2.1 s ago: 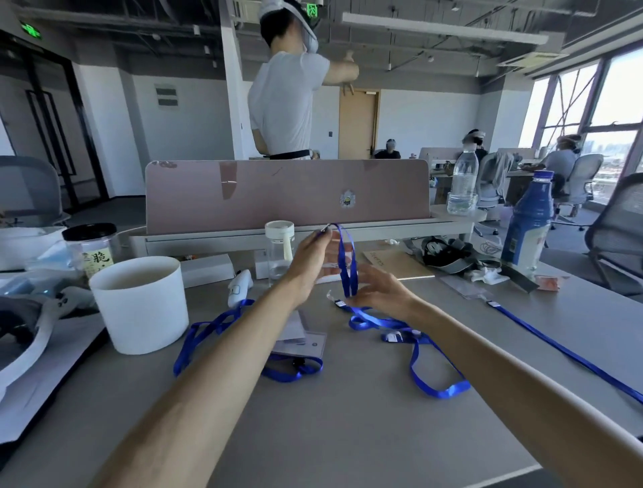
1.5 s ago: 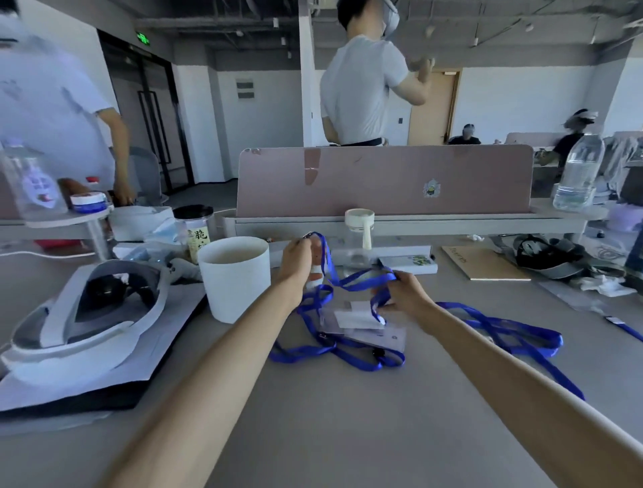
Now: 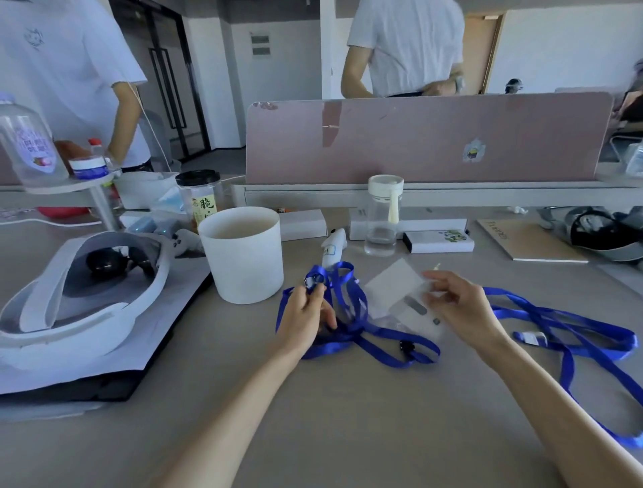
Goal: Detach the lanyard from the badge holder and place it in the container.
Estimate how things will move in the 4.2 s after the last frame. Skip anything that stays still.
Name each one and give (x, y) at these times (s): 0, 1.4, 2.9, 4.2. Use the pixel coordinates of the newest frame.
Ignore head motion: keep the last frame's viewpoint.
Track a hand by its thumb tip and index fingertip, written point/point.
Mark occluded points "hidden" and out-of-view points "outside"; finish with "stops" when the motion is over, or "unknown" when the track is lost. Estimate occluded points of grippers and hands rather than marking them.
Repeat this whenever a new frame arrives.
blue lanyard: (327, 297) (329, 327) (313, 321) (300, 308)
clear badge holder with printed card: (410, 302) (407, 304) (393, 328) (396, 336)
left hand: (321, 284)/(325, 304) (306, 292)/(326, 285) (340, 305)/(348, 313) (367, 320)/(370, 322)
right hand: (427, 297)/(422, 276) (431, 287)/(421, 274) (407, 304)/(393, 293) (373, 320)/(382, 294)

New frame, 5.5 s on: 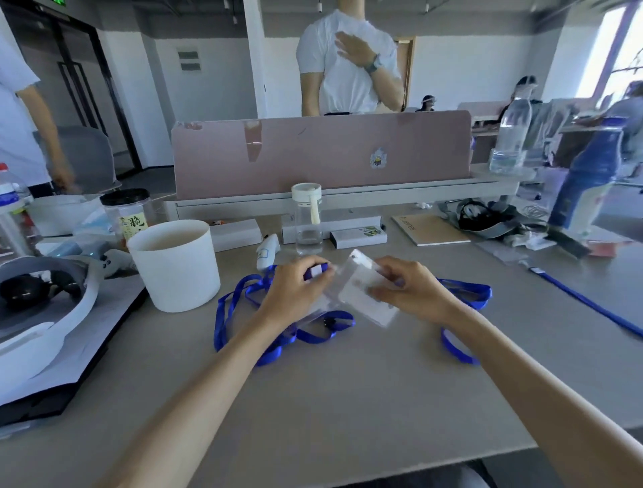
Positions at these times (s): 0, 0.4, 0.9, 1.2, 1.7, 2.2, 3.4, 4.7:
blue lanyard: (236, 307) (224, 313) stops
blue lanyard with white clip: (291, 334) (400, 328) (525, 339) (551, 347) (602, 372) (590, 363) (566, 357) (637, 335)
clear badge holder with printed card: (366, 289) (498, 263) (607, 252) (561, 266) (484, 270) (479, 264) (471, 255) (471, 255)
left hand: (335, 269)/(337, 270) (441, 257)/(446, 246) (575, 275)/(574, 274) (558, 282)/(554, 284) (483, 269)/(464, 269) (486, 270)/(477, 265) (533, 286)/(519, 274) (531, 286)/(524, 272)
right hand: (372, 291)/(369, 278) (512, 248)/(511, 245) (601, 283)/(610, 274) (578, 314)/(571, 315) (596, 331)/(587, 332) (599, 328)/(597, 341) (588, 318)/(583, 328) outside

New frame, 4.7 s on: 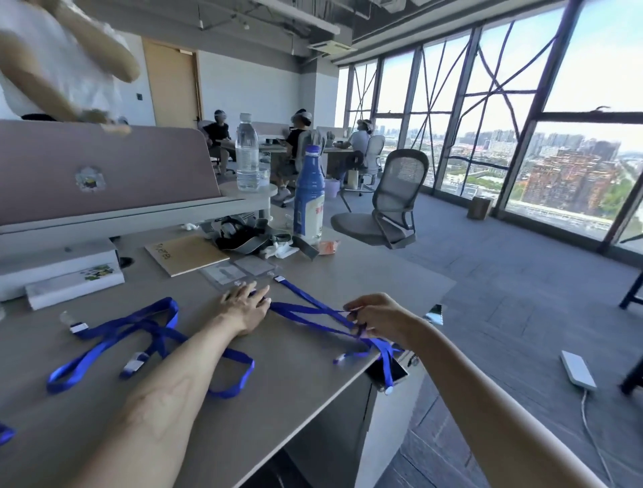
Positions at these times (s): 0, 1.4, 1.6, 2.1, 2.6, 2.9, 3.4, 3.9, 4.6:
blue lanyard with white clip: (327, 324) (329, 338) (329, 338) hidden hidden hidden hidden hidden hidden
left hand: (268, 298)/(266, 284) (201, 317)/(205, 302) (80, 363)/(86, 356) outside outside outside outside outside outside
right hand: (362, 322)/(346, 316) (253, 331)/(247, 333) (129, 355)/(132, 354) outside outside outside outside outside outside

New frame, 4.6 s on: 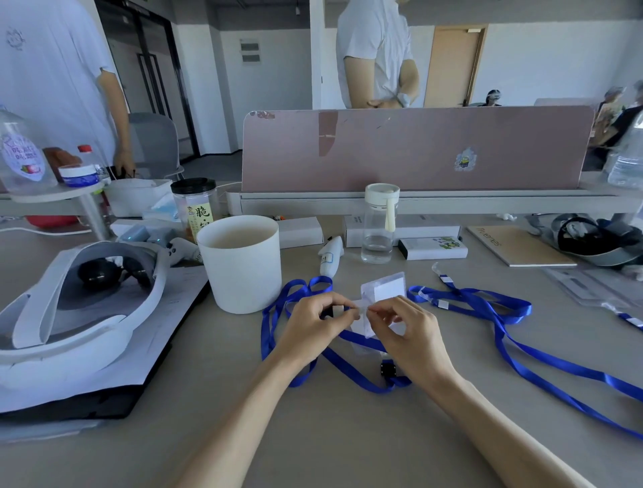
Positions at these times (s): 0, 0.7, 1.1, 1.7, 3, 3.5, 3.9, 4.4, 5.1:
blue lanyard: (281, 317) (282, 316) (282, 315) (282, 316) (278, 320) (277, 318) (280, 317) (309, 290) (298, 285)
clear badge holder with blank card: (384, 296) (385, 295) (385, 295) (386, 297) (381, 306) (357, 311) (350, 325) (344, 321) (344, 321)
left hand: (359, 310)/(360, 310) (362, 317)/(369, 312) (358, 317)/(371, 311) (362, 319)/(370, 310) (344, 310)/(350, 316) (338, 295)/(345, 293) (354, 305)/(359, 299) (296, 289)/(307, 269) (268, 243)/(297, 242)
right hand: (373, 318)/(369, 320) (375, 316)/(371, 319) (368, 319)/(367, 315) (371, 321)/(372, 326) (371, 316)/(384, 280) (381, 317)/(369, 300) (364, 319)/(360, 307) (397, 299)/(395, 297) (321, 324)/(318, 328)

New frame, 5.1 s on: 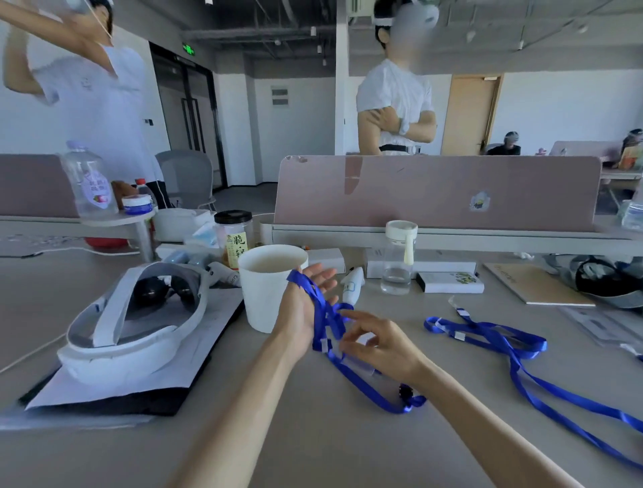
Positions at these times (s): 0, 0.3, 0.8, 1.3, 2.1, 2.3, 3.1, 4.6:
blue lanyard: (321, 310) (288, 263) (266, 263) hidden hidden hidden hidden hidden
blue lanyard: (522, 364) (522, 364) (522, 364) (522, 364) (594, 364) (620, 363) (424, 370) (219, 421)
left hand: (301, 269)/(326, 270) (278, 232)/(294, 235) (244, 255)/(246, 232) (345, 274)/(358, 275) (503, 347)/(505, 343) (492, 295)/(508, 315) (374, 290)/(393, 285) (341, 332)/(339, 325)
right hand: (345, 344)/(343, 347) (316, 284)/(313, 288) (295, 253)/(293, 258) (389, 282)/(384, 289) (550, 323)/(534, 317) (530, 293)/(523, 286) (401, 320)/(393, 293) (353, 333)/(346, 341)

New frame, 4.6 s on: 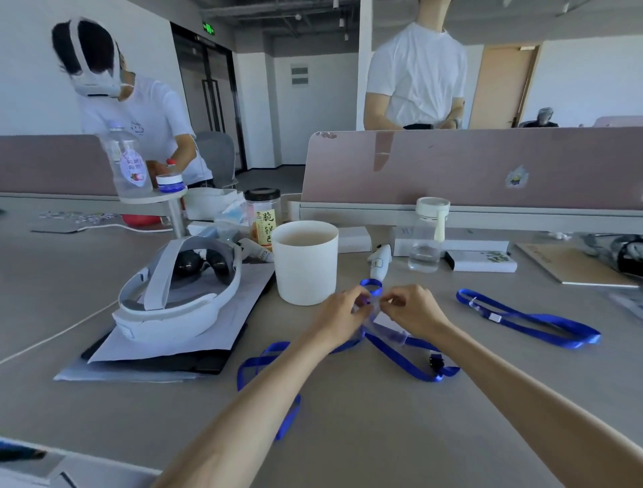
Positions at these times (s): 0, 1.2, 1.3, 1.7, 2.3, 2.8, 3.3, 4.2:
clear badge holder with blank card: (387, 324) (402, 314) (411, 308) (418, 291) (419, 289) (409, 290) (406, 292) (422, 310)
blue lanyard: (269, 374) (303, 335) (303, 334) (304, 331) (307, 329) (318, 317) (306, 327) (319, 320)
left hand: (372, 304)/(370, 298) (366, 296)/(369, 303) (361, 292)/(364, 299) (365, 296)/(370, 300) (368, 296)/(372, 300) (389, 295)/(375, 302) (386, 300)/(373, 306) (389, 305)/(393, 305)
right hand: (384, 305)/(378, 312) (408, 317)/(425, 295) (422, 307)/(424, 304) (433, 291)/(433, 297) (434, 290)/(436, 298) (432, 292)/(436, 301) (426, 294)/(421, 294) (400, 311)/(443, 266)

